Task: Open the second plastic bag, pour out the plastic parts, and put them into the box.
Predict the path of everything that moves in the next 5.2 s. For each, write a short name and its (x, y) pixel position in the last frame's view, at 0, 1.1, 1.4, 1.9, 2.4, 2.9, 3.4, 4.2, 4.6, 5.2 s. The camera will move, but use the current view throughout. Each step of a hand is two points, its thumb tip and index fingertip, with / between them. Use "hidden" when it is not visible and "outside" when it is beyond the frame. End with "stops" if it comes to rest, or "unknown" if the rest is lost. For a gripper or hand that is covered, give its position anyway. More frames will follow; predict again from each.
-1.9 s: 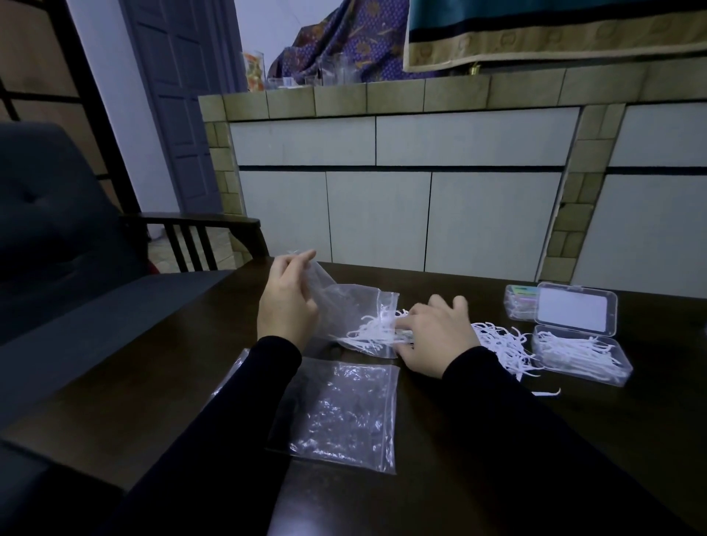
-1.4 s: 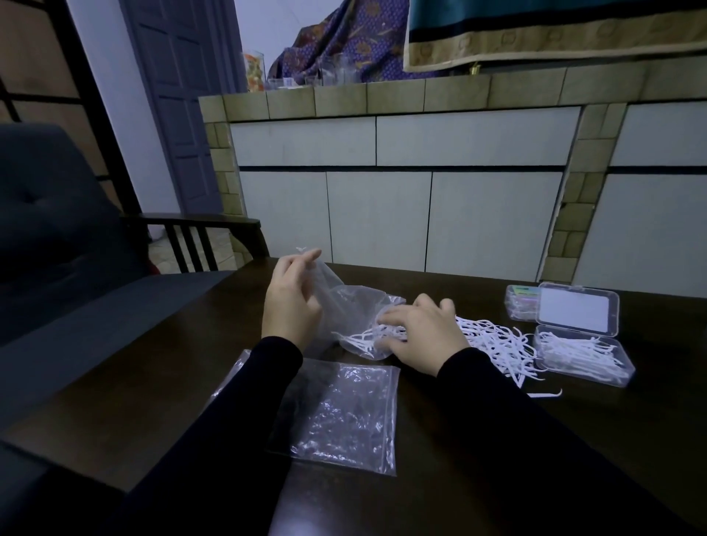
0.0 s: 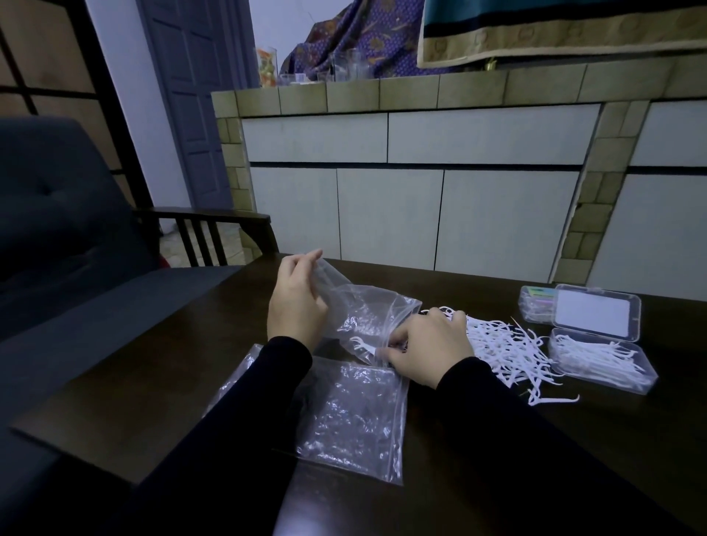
clear zip plastic bag: (362, 315) (364, 313) (359, 311) (388, 281) (401, 296) (396, 305) (367, 316) (321, 366) (284, 361) (284, 361)
pile of white floss picks: (497, 348) (504, 351) (504, 350) (451, 345) (451, 345) (451, 345) (451, 345) (451, 345) (451, 345) (495, 351)
left hand: (311, 286)/(316, 247) (310, 284)/(314, 245) (305, 281)/(306, 243) (336, 260)/(338, 223) (352, 255)/(357, 276) (328, 252)/(336, 269) (299, 273)/(290, 269) (308, 329)/(295, 316) (362, 295)/(358, 284) (487, 343)/(476, 323)
right hand: (372, 339)/(384, 344) (395, 330)/(408, 335) (419, 327)/(421, 321) (439, 263)/(468, 252) (471, 256)/(458, 267) (488, 268)/(470, 280) (434, 271)/(426, 286) (331, 348)/(340, 323) (395, 303)/(392, 288) (516, 325)/(526, 339)

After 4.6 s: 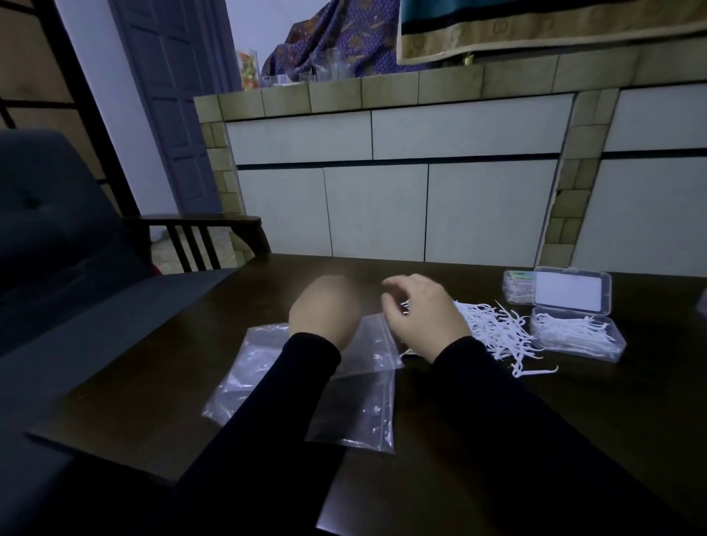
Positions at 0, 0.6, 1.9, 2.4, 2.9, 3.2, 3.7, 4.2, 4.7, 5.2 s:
pile of white floss picks: (488, 332) (490, 328) (541, 321) stops
small bunch of white floss picks: hidden hidden (505, 306) (523, 298) (565, 283) (594, 294) (615, 293) (593, 300) (574, 317) hidden
small bunch of white floss picks: hidden hidden hidden (466, 285) (507, 275) (537, 283) (576, 308) hidden hidden hidden
left hand: (354, 287)/(349, 277) (473, 325)/(462, 308) (454, 302)/(446, 306) (464, 278)/(455, 287) (492, 261)/(487, 282) (533, 273)/(532, 295) (566, 297)/(562, 312) (593, 329)/(546, 290) (586, 348)/(537, 294) (583, 344)/(533, 291)
right hand: (385, 293)/(381, 279) (499, 306)/(509, 320) (497, 284)/(494, 291) (516, 267)/(510, 270) (580, 251)/(576, 249) (605, 271)/(602, 269) (640, 270)/(636, 267) (611, 275)/(604, 273) (579, 293)/(585, 288) (591, 308)/(586, 303)

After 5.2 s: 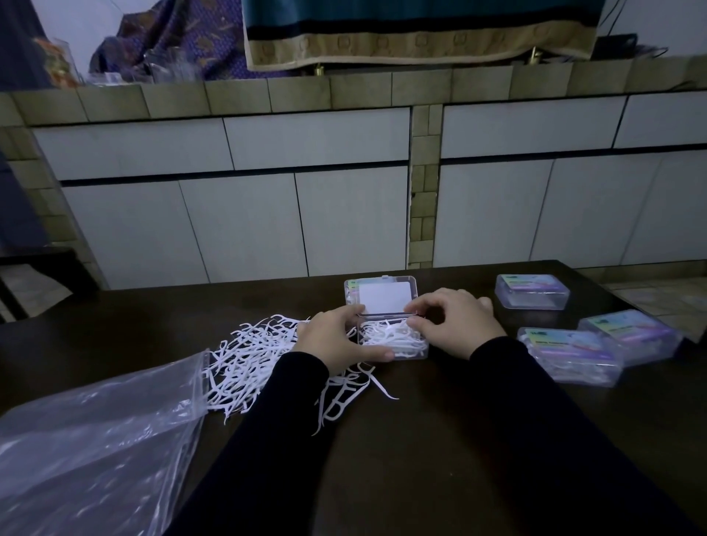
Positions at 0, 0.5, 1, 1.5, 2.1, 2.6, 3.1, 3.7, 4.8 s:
clear plastic box with open hinged lid: (391, 319) (391, 318) (405, 321) (411, 317) (419, 322) stops
left hand: (396, 348)/(361, 299) (397, 346)/(364, 298) (411, 350)/(380, 302) (384, 339)/(379, 298) (214, 346)/(228, 333) (225, 363)/(223, 354) (215, 371)/(226, 363) (238, 377)/(241, 360) (233, 363)/(239, 359)
right hand: (405, 310)/(404, 304) (400, 306)/(397, 300) (396, 321)/(396, 320) (369, 302)/(369, 295) (235, 326)/(230, 322) (256, 334)/(252, 333) (246, 356)/(264, 331) (271, 362)/(292, 339) (292, 327)/(290, 328)

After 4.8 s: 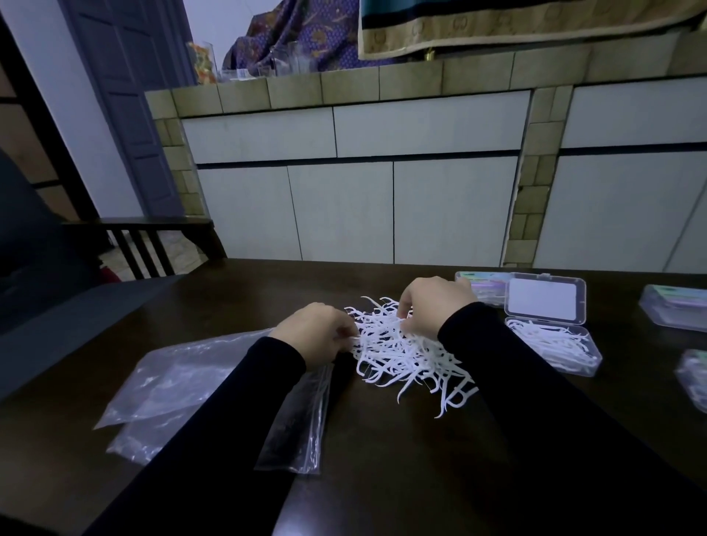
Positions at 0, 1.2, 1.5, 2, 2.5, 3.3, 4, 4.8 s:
small bunch of white floss picks: hidden (555, 271) (584, 270) (588, 273) (554, 285) (567, 329) hidden hidden
left hand: (352, 337)/(355, 334) (487, 288)/(483, 285) (523, 323)/(536, 322) (555, 325)/(538, 308) (558, 354)/(522, 305) (557, 358)/(518, 308) stops
right hand: (408, 312)/(403, 312) (557, 276)/(556, 274) (587, 276)/(589, 272) (595, 275)/(594, 270) (560, 288)/(560, 286) (562, 329)/(562, 315) (540, 323)/(542, 320) (564, 315)/(551, 316)

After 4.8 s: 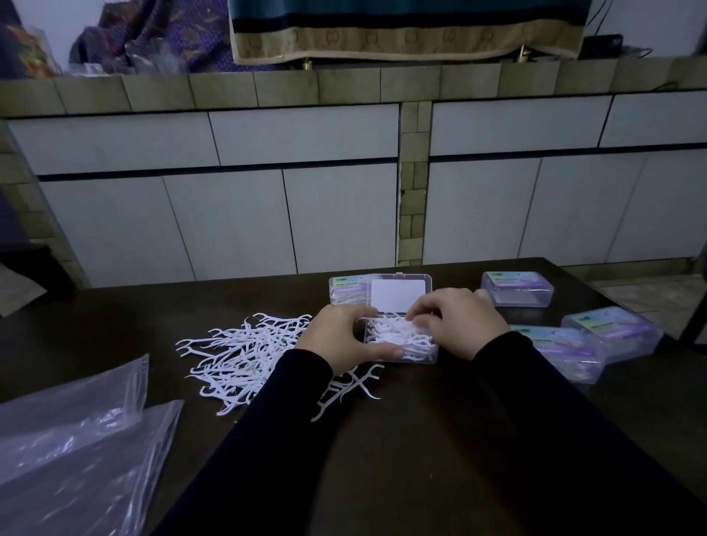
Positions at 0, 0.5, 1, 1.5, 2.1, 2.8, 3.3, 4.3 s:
left hand: (405, 351)/(378, 308) (403, 351)/(378, 308) (401, 350)/(376, 307) (400, 351)/(376, 306) (399, 356)/(377, 310) (401, 354)/(373, 310) (398, 352)/(371, 307) (322, 341)/(321, 333)
right hand: (413, 308)/(405, 311) (417, 311)/(412, 306) (402, 316)/(402, 313) (411, 320)/(411, 315) (372, 312)/(372, 308) (406, 301)/(399, 300) (386, 328)/(396, 312) (335, 343)/(332, 331)

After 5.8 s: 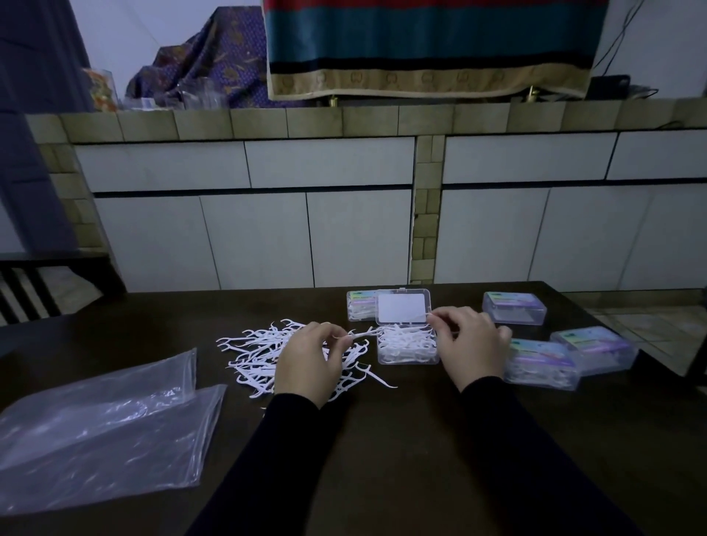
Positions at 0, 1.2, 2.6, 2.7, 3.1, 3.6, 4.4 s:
left hand: (348, 332)/(344, 334) (413, 356)/(391, 309) (401, 376)/(386, 327) stops
right hand: (435, 312)/(434, 309) (398, 319)/(397, 323) (411, 337)/(408, 319) (406, 339)/(404, 323) (417, 327)/(413, 321) (380, 341)/(385, 322) (427, 317)/(419, 308)

